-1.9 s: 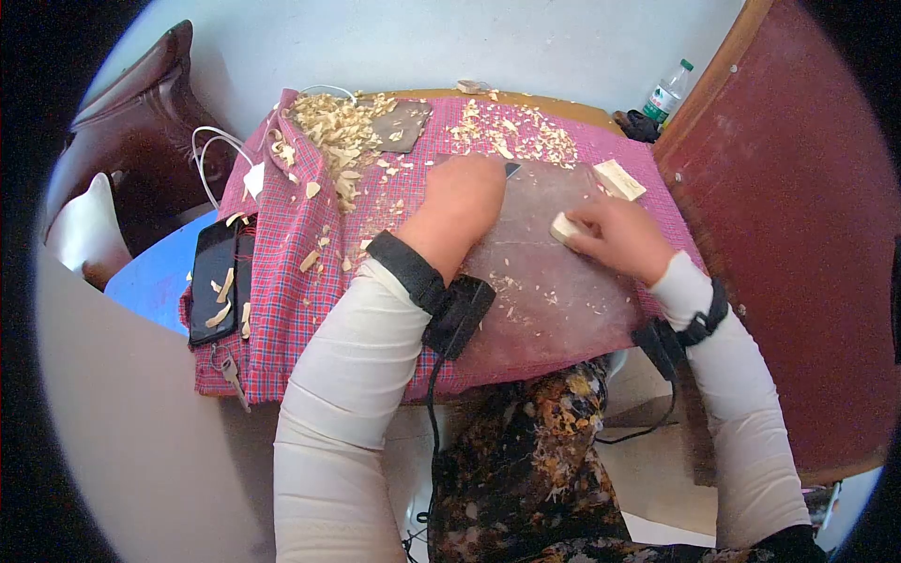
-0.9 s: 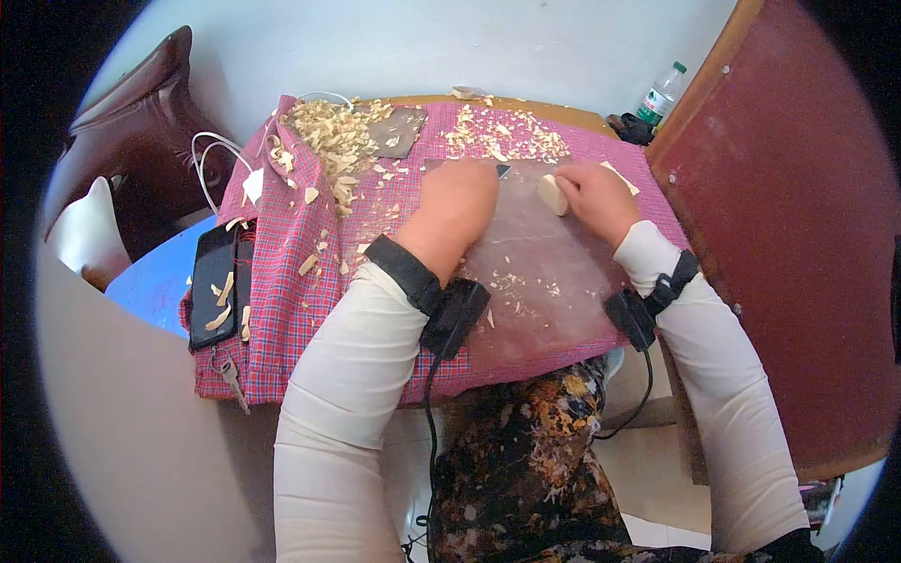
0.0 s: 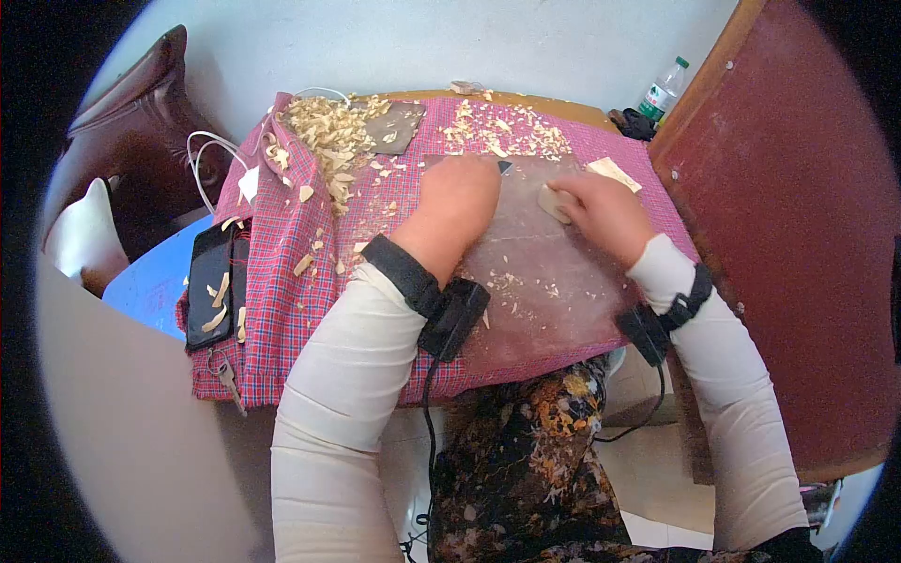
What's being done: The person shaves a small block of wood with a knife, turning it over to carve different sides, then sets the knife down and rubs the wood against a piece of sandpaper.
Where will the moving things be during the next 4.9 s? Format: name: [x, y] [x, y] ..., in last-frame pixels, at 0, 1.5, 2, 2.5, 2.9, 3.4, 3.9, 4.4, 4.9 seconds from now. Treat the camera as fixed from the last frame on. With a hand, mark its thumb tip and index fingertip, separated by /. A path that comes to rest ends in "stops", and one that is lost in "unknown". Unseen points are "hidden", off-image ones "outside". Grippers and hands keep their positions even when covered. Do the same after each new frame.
small rounded wood block: [553, 203] [542, 193] [543, 204] [554, 214] [571, 226] [568, 235] [549, 197] [560, 198] [555, 214]
right hand: [565, 201]/[557, 189] [550, 196]/[549, 182] [550, 214]/[552, 202] [560, 226]/[560, 212] [577, 236]/[577, 219] [579, 244]/[578, 234] [560, 196]/[560, 195] [564, 195]/[568, 189] [564, 225]/[563, 208]

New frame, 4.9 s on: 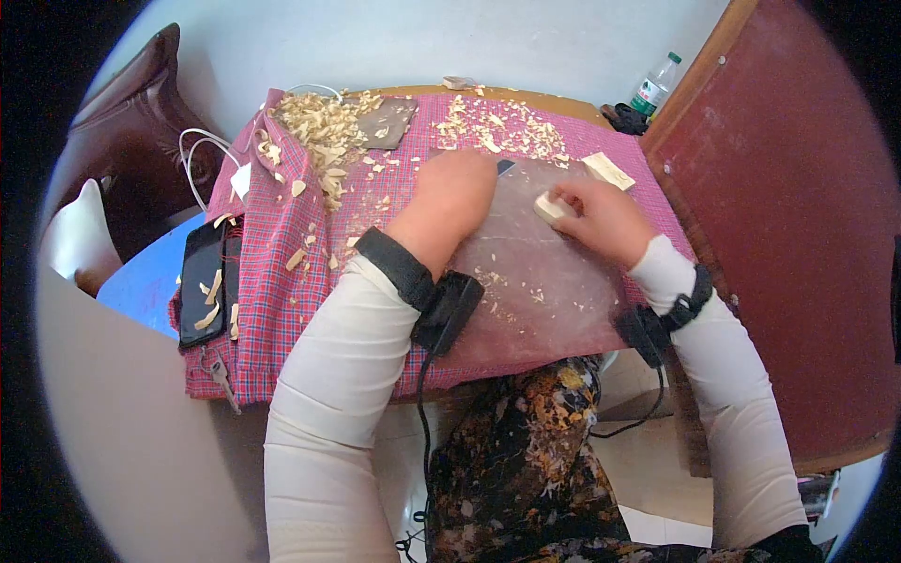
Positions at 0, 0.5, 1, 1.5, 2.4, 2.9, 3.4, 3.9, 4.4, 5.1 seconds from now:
small rounded wood block: [549, 208] [572, 220] [574, 223] [530, 182] [521, 188] [508, 185] [510, 206] [495, 190] [484, 205] [506, 205]
yellow utility knife: [504, 166] [505, 166] [505, 167] [506, 157] [553, 224] stops
left hand: [476, 181]/[477, 178] [480, 180]/[479, 179] [477, 183]/[477, 176] [473, 181]/[474, 178] [517, 201]/[517, 173] [510, 202]/[510, 176] [506, 216]/[509, 188] [497, 204]/[497, 176] [483, 218]/[483, 193] [507, 216]/[504, 191]
right hand: [558, 219]/[557, 202] [587, 233]/[577, 210] [590, 231]/[574, 208] [535, 188]/[535, 172] [545, 190]/[543, 179] [543, 202]/[540, 179] stops

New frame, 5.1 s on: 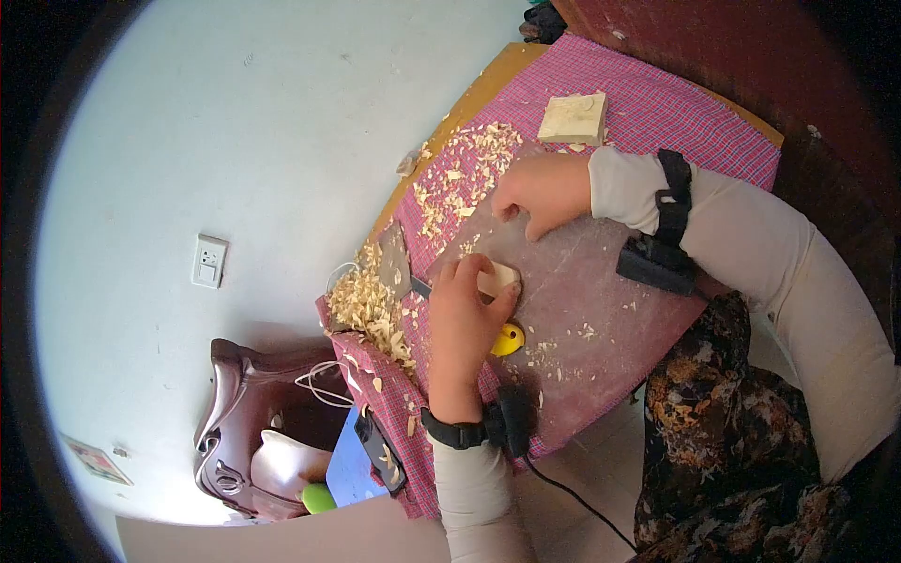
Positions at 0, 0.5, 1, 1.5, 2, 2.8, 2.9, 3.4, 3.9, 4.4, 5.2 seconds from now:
small rounded wood block: [500, 280] [468, 246] [483, 244] [508, 255] [491, 258] [479, 253] [477, 254] [474, 243] [491, 252] [489, 259] [497, 266]
left hand: [509, 287]/[487, 272] [457, 254]/[446, 231] [479, 263]/[471, 226] [517, 275]/[499, 244] [498, 274]/[481, 250] [468, 267]/[454, 248] [460, 266]/[454, 245] [476, 262]/[457, 238] [495, 273]/[476, 252] [489, 274]/[469, 258] [498, 284]/[479, 264]
right hand: [537, 233]/[514, 217] [515, 244]/[495, 218] [504, 255]/[487, 229] [520, 250]/[508, 230] [536, 249]/[514, 230] [537, 242]/[511, 224] stops

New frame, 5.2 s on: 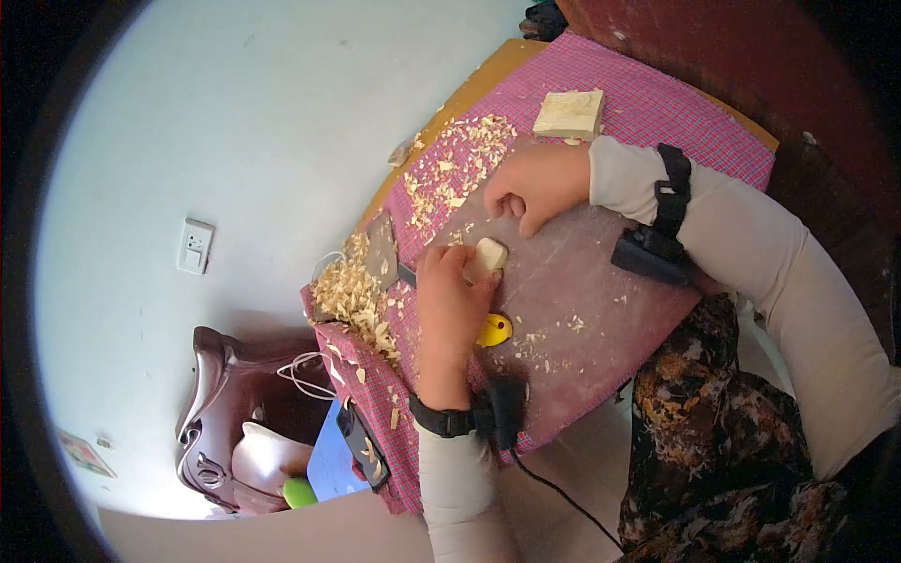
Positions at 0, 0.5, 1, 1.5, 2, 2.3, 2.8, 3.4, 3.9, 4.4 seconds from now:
small rounded wood block: [487, 258] [475, 255] [477, 252] [486, 260] [460, 246] [453, 231] [482, 226] [502, 217] [503, 217] [508, 206]
yellow utility knife: [491, 329] [491, 329] [491, 329] [491, 329] [491, 329] [491, 329] [491, 329] [477, 319] [452, 254] [450, 254]
left hand: [487, 276]/[468, 255] [474, 271]/[454, 254] [476, 269]/[458, 251] [488, 277]/[470, 257] [463, 266]/[443, 242] [467, 247]/[445, 223] [478, 246]/[463, 225] [449, 273]/[429, 267] [458, 270]/[444, 262] [459, 271]/[447, 265]
right hand: [530, 231]/[505, 212] [527, 233]/[504, 213] [527, 235]/[503, 216] [531, 231]/[506, 213] [528, 229]/[503, 211] [497, 231]/[466, 203] [497, 242]/[469, 214] [515, 223]/[504, 202] [514, 234]/[504, 208] [519, 222]/[505, 204]

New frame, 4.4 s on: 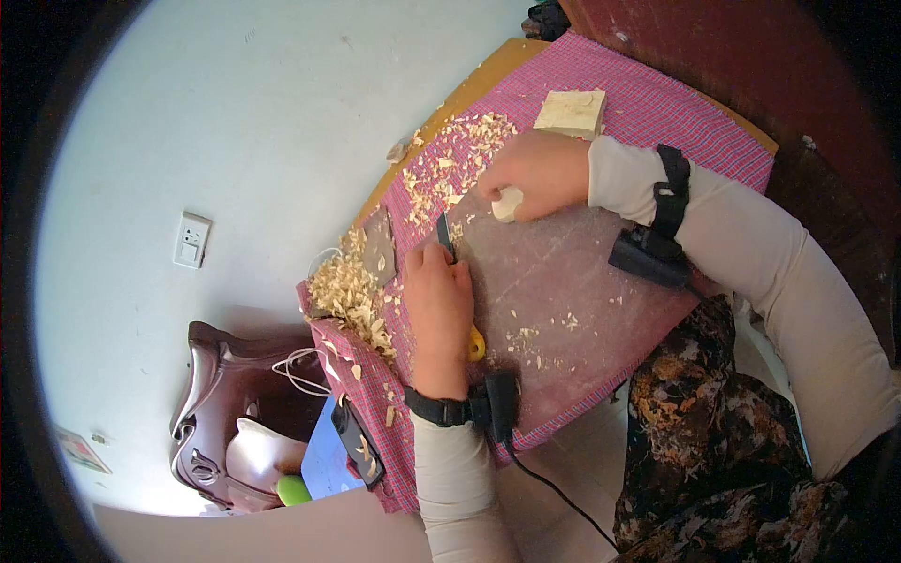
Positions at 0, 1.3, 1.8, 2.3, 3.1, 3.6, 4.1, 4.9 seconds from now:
small rounded wood block: [507, 204] [511, 201] [509, 193] [509, 214] [503, 189] [501, 180] [503, 197] [511, 204]
right hand: [517, 219]/[504, 202] [525, 202]/[504, 188] [523, 203]/[505, 192] [523, 217]/[506, 206] [516, 193]/[500, 177] [512, 171]/[500, 162] [513, 198]/[496, 193] [520, 204]/[499, 199]

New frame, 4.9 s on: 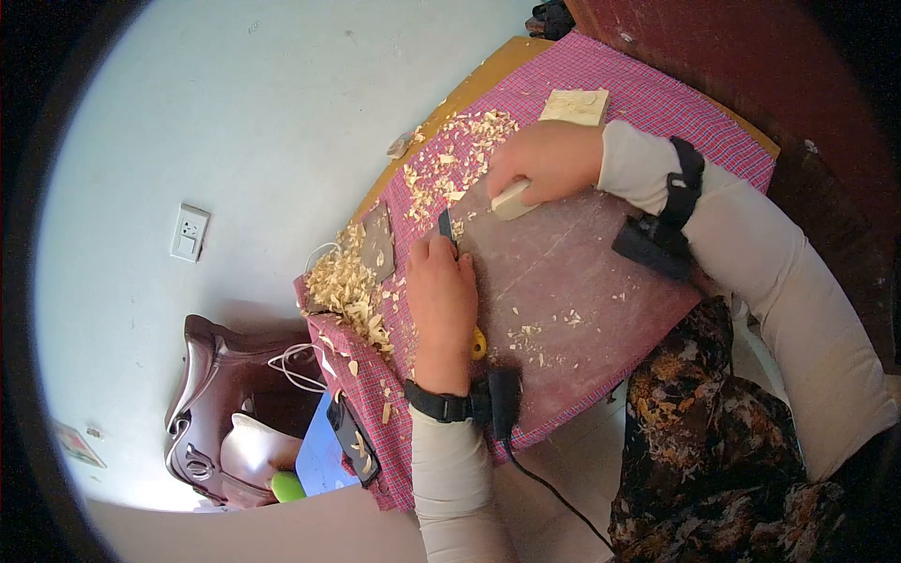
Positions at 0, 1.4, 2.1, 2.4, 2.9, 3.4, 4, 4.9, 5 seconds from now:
small rounded wood block: [512, 201] [528, 195] [528, 209] [513, 213] [493, 216] [487, 199] [502, 210] [516, 209] [508, 212]
yellow utility knife: [449, 236] [447, 236] [449, 238] [443, 268] [435, 238] stops
right hand: [522, 202]/[501, 196] [540, 209]/[517, 194] [547, 218]/[515, 207] [535, 222]/[509, 208] [496, 226]/[493, 208] [486, 188]/[471, 182] [505, 202]/[477, 199] [523, 205]/[500, 203] [521, 211]/[500, 207]

